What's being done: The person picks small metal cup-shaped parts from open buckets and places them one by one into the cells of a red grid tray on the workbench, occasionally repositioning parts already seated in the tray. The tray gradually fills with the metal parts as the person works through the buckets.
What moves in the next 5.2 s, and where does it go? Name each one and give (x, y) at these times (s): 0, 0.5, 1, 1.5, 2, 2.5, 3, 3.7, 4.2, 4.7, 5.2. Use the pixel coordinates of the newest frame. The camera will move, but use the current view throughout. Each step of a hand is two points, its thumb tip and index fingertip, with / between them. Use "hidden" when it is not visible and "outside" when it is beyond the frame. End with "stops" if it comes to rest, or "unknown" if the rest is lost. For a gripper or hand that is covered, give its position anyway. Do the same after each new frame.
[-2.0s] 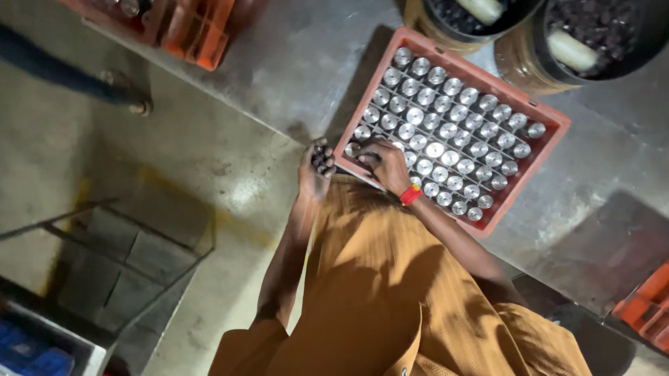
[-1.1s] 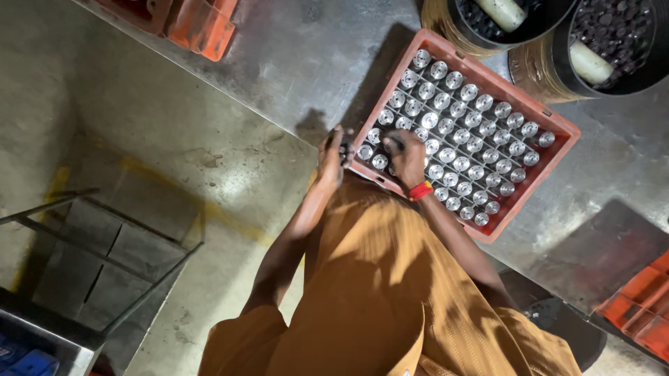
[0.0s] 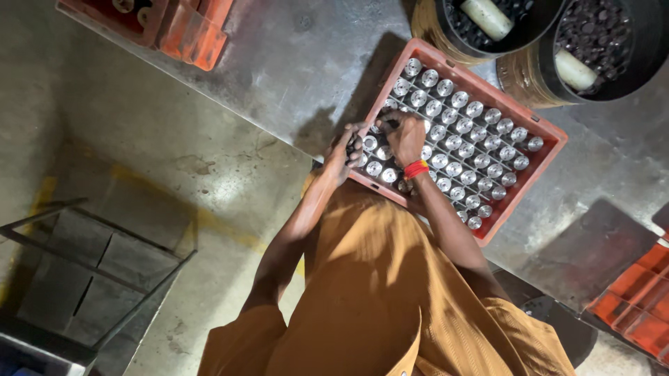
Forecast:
handful of small dark metal cups: (354, 148) (366, 149) (350, 136) (367, 134) (367, 133) (365, 137) (373, 145) (367, 160) (368, 166) (368, 165) (367, 171)
left hand: (353, 128)/(364, 127) (372, 135)/(372, 130) (352, 116)/(365, 113) (366, 114)/(375, 119) (375, 118)/(380, 109) (361, 114)/(371, 122) (385, 140)/(385, 131) (372, 154)/(377, 148) (370, 149)/(379, 152) (378, 154)/(386, 147) (374, 154)/(372, 164)
right hand: (378, 122)/(384, 119) (386, 132)/(392, 125) (386, 107)/(389, 101) (411, 103)/(416, 94) (406, 102)/(406, 95) (412, 69)/(420, 67) (384, 149)/(383, 142) (381, 166)/(383, 156) (398, 183)/(401, 180) (393, 170)/(396, 160) (389, 200)/(391, 188)

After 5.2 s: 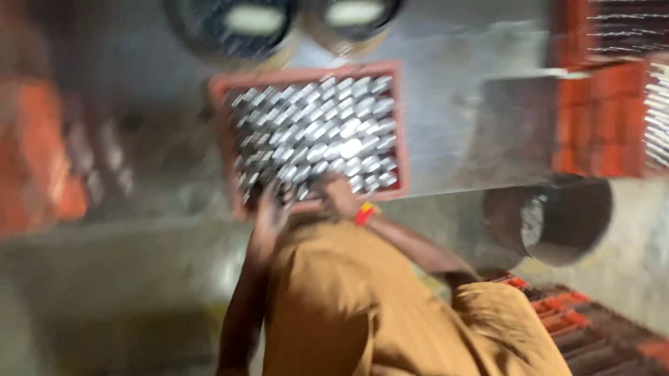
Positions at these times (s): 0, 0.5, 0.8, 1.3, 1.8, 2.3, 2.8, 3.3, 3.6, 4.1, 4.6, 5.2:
handful of small dark metal cups: (281, 195) (302, 185) (303, 190) (314, 192) (309, 190) (335, 184) (322, 186) (327, 189) hidden hidden hidden hidden
left hand: (276, 178)/(281, 187) (305, 178)/(306, 168) (293, 176)/(302, 176) (319, 185)/(317, 176) (308, 180)/(310, 171) (338, 172)/(338, 171) (319, 173)/(319, 168) (335, 177)/(337, 172) (308, 176)/(310, 174) (265, 168)/(256, 168) (265, 172)/(242, 171) (266, 169)/(255, 170)
right hand: (318, 205)/(312, 195) (312, 179)/(309, 175) (333, 183)/(335, 179) (332, 183)/(328, 177) (344, 185)/(347, 181) (349, 179)/(348, 174) (356, 179)/(359, 175) (379, 177)/(379, 173) (372, 184)/(373, 180) outside outside outside

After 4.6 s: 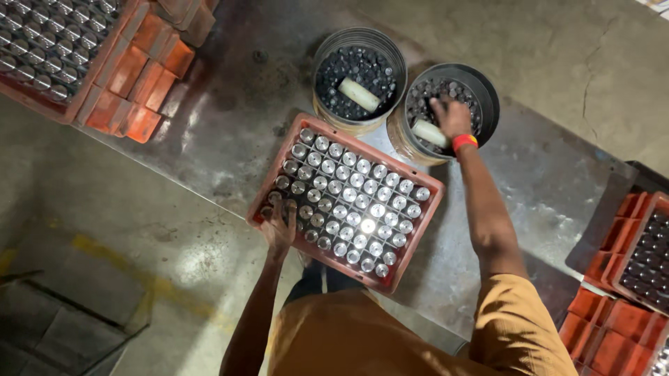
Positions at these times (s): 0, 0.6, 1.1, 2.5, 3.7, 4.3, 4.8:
handful of small dark metal cups: hidden (464, 117) (327, 224) (300, 238) (300, 241) (314, 240) (322, 240)
left hand: (295, 204)/(279, 192) (297, 202)/(288, 197) (310, 214)/(324, 211) (305, 221)/(319, 217) (307, 229)/(317, 224) (313, 224)/(318, 229) (333, 228)/(333, 223)
right hand: (425, 94)/(432, 93) (469, 82)/(463, 84) (334, 201)/(331, 204) (327, 229)/(333, 224) (328, 227)/(335, 225) (342, 239)/(348, 236) (330, 242)/(336, 235)

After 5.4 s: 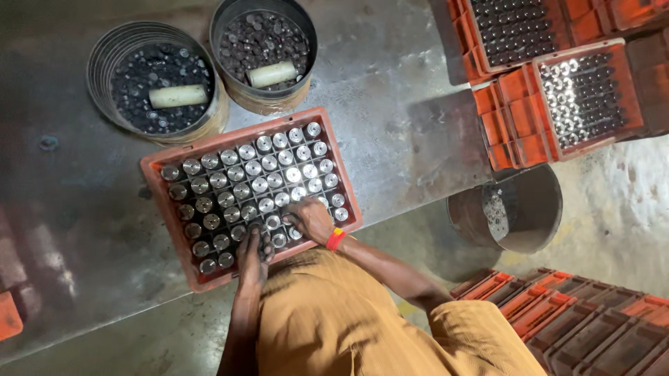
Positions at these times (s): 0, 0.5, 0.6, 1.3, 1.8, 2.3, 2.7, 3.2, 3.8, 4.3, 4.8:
handful of small dark metal cups: (262, 247) (286, 231) (280, 234) (297, 219) (289, 231) (307, 222) (294, 229) (308, 224) (299, 234) (301, 235) (219, 261)
left hand: (255, 232)/(260, 229) (284, 219)/(279, 214) (279, 217)/(273, 216) (303, 216)/(300, 205) (285, 218)/(292, 213) (312, 213)/(308, 200) (289, 214)/(299, 213) (318, 218)/(311, 203) (292, 218)/(302, 223) (299, 224)/(298, 218) (214, 247)/(223, 250)
right hand: (284, 222)/(287, 217) (287, 227)/(284, 219) (302, 215)/(299, 211) (310, 214)/(303, 206) (327, 202)/(329, 197) (322, 210)/(316, 203) (344, 206)/(345, 199) (336, 206)/(333, 202) (342, 215)/(344, 208) (303, 226)/(298, 223) (226, 215)/(226, 209)

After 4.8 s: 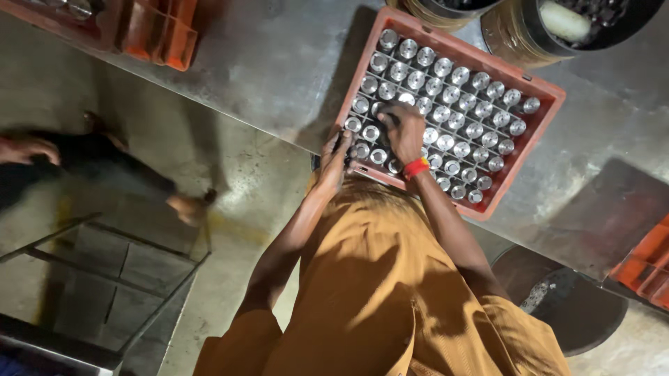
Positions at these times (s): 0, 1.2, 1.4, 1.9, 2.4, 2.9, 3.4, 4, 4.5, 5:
handful of small dark metal cups: (342, 147) (373, 151) (385, 155) (377, 155) (388, 158) (399, 150) hidden hidden hidden hidden
left hand: (348, 133)/(351, 141) (380, 138)/(390, 137) (391, 150)/(396, 139) (381, 139)/(392, 139) (394, 147)/(392, 147) (408, 152)/(407, 139) (398, 149)/(398, 148) (361, 144)/(366, 141) (360, 134)/(363, 139) (372, 135)/(374, 133)
right hand: (381, 116)/(385, 111) (402, 125)/(405, 116) (395, 153)/(395, 145) (413, 126)/(417, 124) (432, 142)/(435, 139) (416, 153)/(417, 147) (439, 140)/(445, 137) outside outside outside

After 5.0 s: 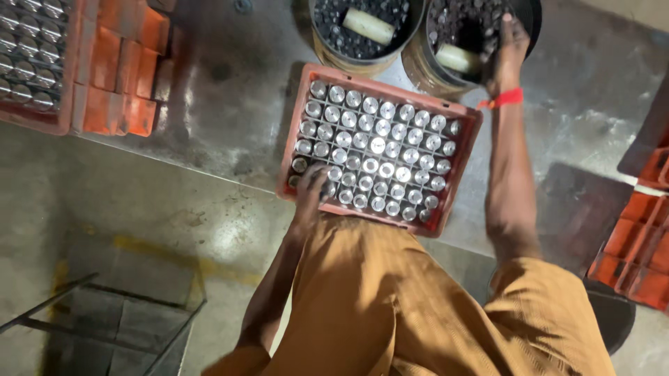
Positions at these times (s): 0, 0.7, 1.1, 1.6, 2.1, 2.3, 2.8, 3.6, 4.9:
handful of small dark metal cups: (492, 44) (385, 192) (367, 194) (375, 196) (371, 193) (370, 194) (369, 192) (371, 197) (327, 169)
left hand: (327, 171)/(330, 169) (380, 172)/(392, 179) (369, 177)/(375, 179) (383, 178)/(388, 181) (376, 177)/(382, 173) (375, 178)/(380, 176) (376, 178)/(384, 176) (377, 182)/(383, 181) (332, 164)/(333, 159)
right hand: (505, 11)/(497, 22) (404, 178)/(408, 171) (404, 170)/(408, 167) (413, 187)/(417, 181) (435, 187)/(439, 182) (431, 186)/(436, 183) (422, 172)/(424, 168) (439, 176)/(447, 173) (337, 166)/(338, 160)

